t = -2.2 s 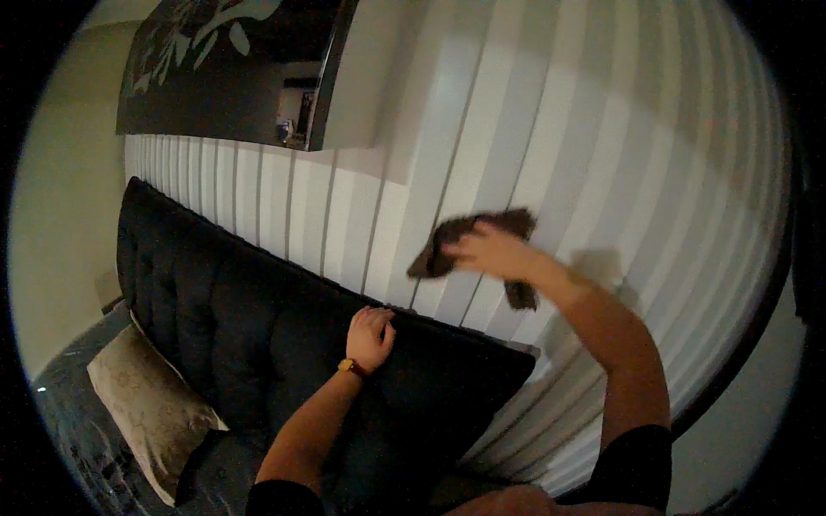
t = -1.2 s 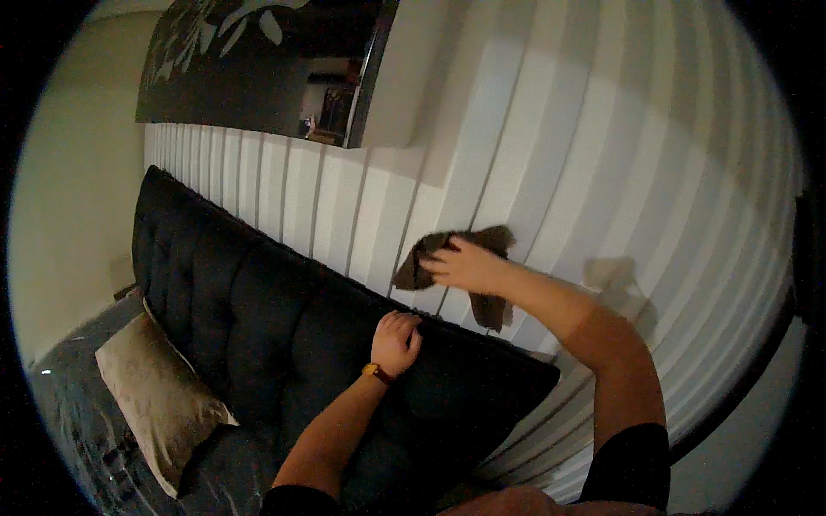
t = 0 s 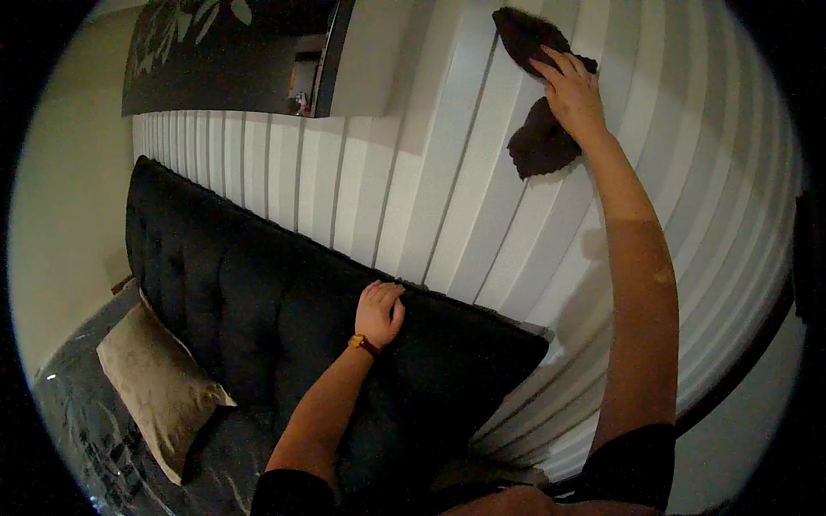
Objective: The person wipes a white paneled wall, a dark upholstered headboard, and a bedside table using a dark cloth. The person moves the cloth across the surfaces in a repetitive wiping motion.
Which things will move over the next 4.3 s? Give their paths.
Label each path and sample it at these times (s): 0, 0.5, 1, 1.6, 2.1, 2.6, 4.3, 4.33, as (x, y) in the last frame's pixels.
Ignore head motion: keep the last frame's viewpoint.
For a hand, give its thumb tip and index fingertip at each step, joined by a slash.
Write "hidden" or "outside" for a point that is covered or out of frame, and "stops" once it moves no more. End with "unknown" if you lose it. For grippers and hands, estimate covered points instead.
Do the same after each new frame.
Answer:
dark brown cloth: (545, 90) (475, 273) (607, 136) (503, 255) (349, 239) (371, 167) (388, 226) (382, 224)
left hand: (400, 301)/(403, 290) (400, 300)/(404, 289) (397, 299)/(400, 290) (402, 299)/(401, 283) (370, 266)/(347, 238) (394, 182)/(373, 154) (394, 218)/(370, 199) (393, 222)/(370, 203)
right hand: (546, 89)/(531, 66) (480, 292)/(467, 288) (603, 118)/(598, 91) (506, 272)/(484, 252) (392, 234)/(371, 235) (386, 276)/(381, 271) (415, 277)/(419, 267) (415, 279)/(421, 269)

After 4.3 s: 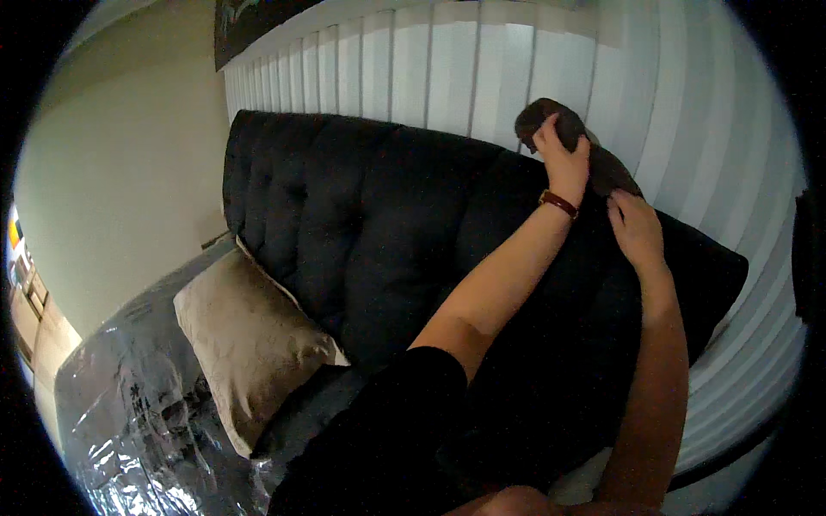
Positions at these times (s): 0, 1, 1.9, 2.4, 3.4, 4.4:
dark brown cloth: (568, 139) (527, 38) (574, 73) (564, 95) (453, 51) (410, 48)
left hand: (581, 138)/(554, 114) (533, 34)/(526, 3) (585, 46)/(548, 30) (591, 102)/(561, 57) (467, 47)/(444, 26) (406, 33)/(385, 28)
right hand: (611, 204)/(613, 196) (610, 226)/(616, 197) (601, 211)/(616, 194) (598, 206)/(613, 190) (600, 214)/(616, 196) (602, 218)/(617, 198)

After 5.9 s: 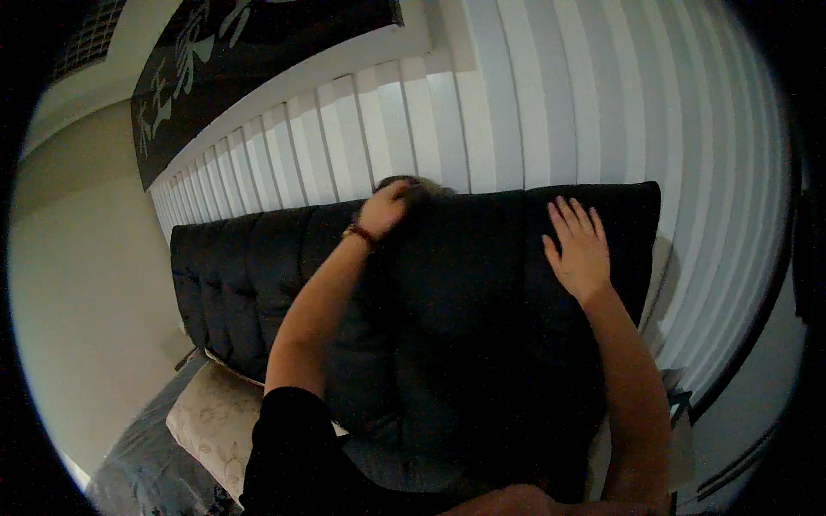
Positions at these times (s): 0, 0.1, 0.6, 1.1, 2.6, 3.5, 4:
dark brown cloth: (410, 192) (445, 190) (518, 186) (321, 196) (580, 169) (282, 203) (277, 216)
left hand: (409, 196)/(411, 187) (448, 196)/(451, 185) (535, 202)/(531, 182) (316, 210)/(313, 201) (604, 179)/(605, 169) (277, 216)/(276, 210) (287, 225)/(279, 222)
right hand: (548, 237)/(553, 205) (558, 241)/(567, 208) (567, 243)/(574, 209) (579, 245)/(580, 211) (545, 239)/(554, 215) (570, 236)/(569, 205) (565, 236)/(566, 207)

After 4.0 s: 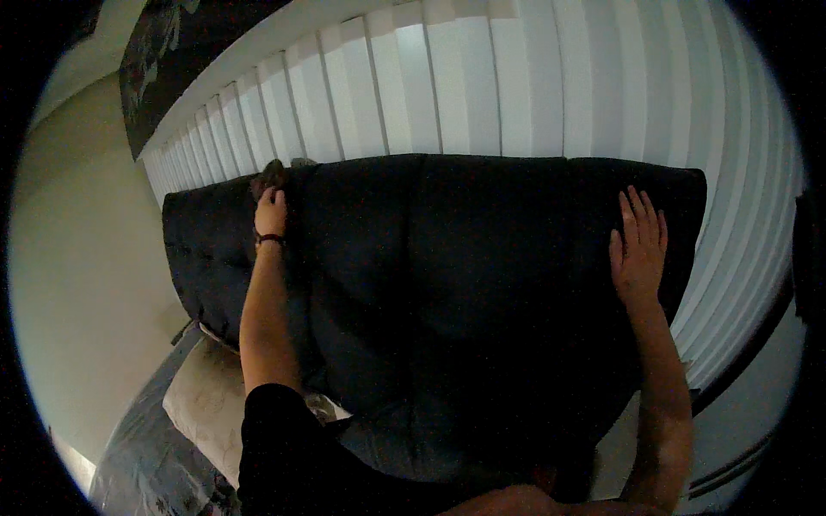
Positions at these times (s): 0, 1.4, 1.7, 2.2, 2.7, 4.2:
dark brown cloth: (271, 181) (321, 189) (287, 188) (525, 226) (588, 191) (548, 374)
left hand: (281, 191)/(274, 187) (330, 223)/(327, 198) (297, 218)/(291, 200) (520, 255)/(499, 193) (446, 243)/(448, 213) (424, 241)/(437, 216)
right hand: (619, 230)/(625, 195) (595, 221)/(598, 190) (588, 219)/(592, 186) (560, 254)/(587, 201) (579, 189)/(591, 148) (542, 390)/(523, 377)

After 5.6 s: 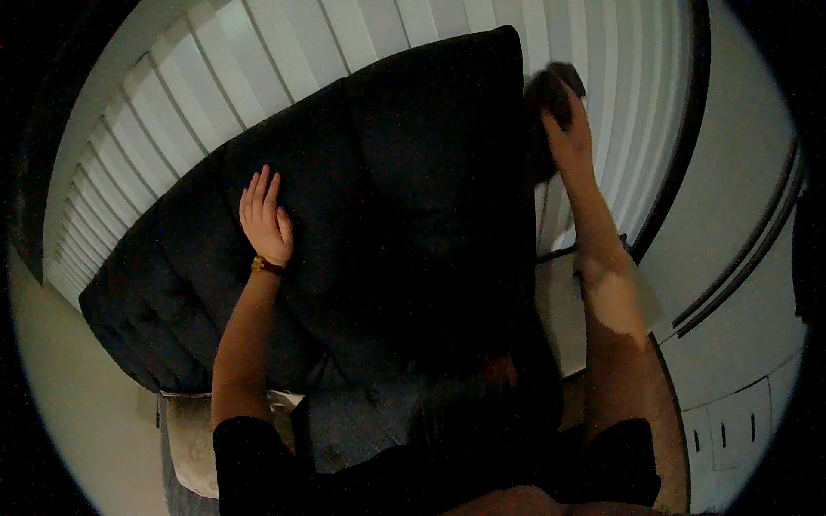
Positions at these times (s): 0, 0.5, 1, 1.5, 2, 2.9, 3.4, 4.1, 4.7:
dark brown cloth: (551, 110) (548, 262) (549, 219) (475, 351) (460, 347) (404, 297) (376, 245) (402, 356) (272, 262)
left hand: (278, 203)/(277, 173) (280, 200)/(279, 169) (279, 200)/(279, 170) (281, 198)/(280, 166) (472, 359)/(450, 318) (409, 327)/(420, 310) (387, 274)/(386, 233) (412, 378)/(422, 366) (289, 275)/(271, 251)
right hand: (543, 111)/(557, 84) (535, 282)/(542, 267) (526, 239)/(544, 211) (463, 364)/(449, 348) (468, 355)/(463, 317) (451, 303)/(439, 268) stops

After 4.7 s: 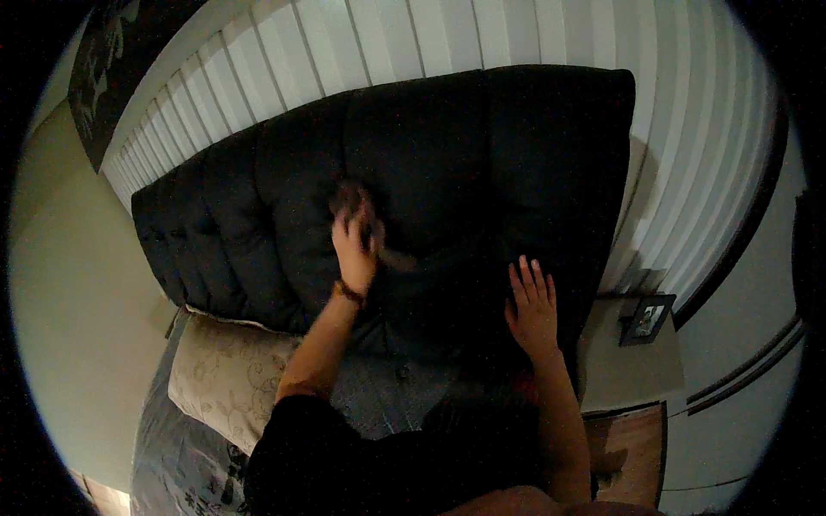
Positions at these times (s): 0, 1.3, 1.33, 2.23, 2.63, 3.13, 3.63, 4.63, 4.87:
dark brown cloth: (359, 217) (419, 296) (397, 276) (313, 328) (322, 231) (353, 259) (303, 245) (235, 264) (276, 324)
left hand: (371, 234)/(362, 206) (427, 328)/(434, 305) (409, 307)/(411, 283) (323, 318)/(310, 311) (321, 235)/(297, 223) (365, 275)/(356, 246) (313, 256)/(291, 235) (237, 253)/(229, 261) (272, 315)/(270, 328)
right hand: (511, 302)/(514, 266) (500, 286)/(493, 254) (489, 277)/(480, 245) (407, 188)/(395, 154) stops

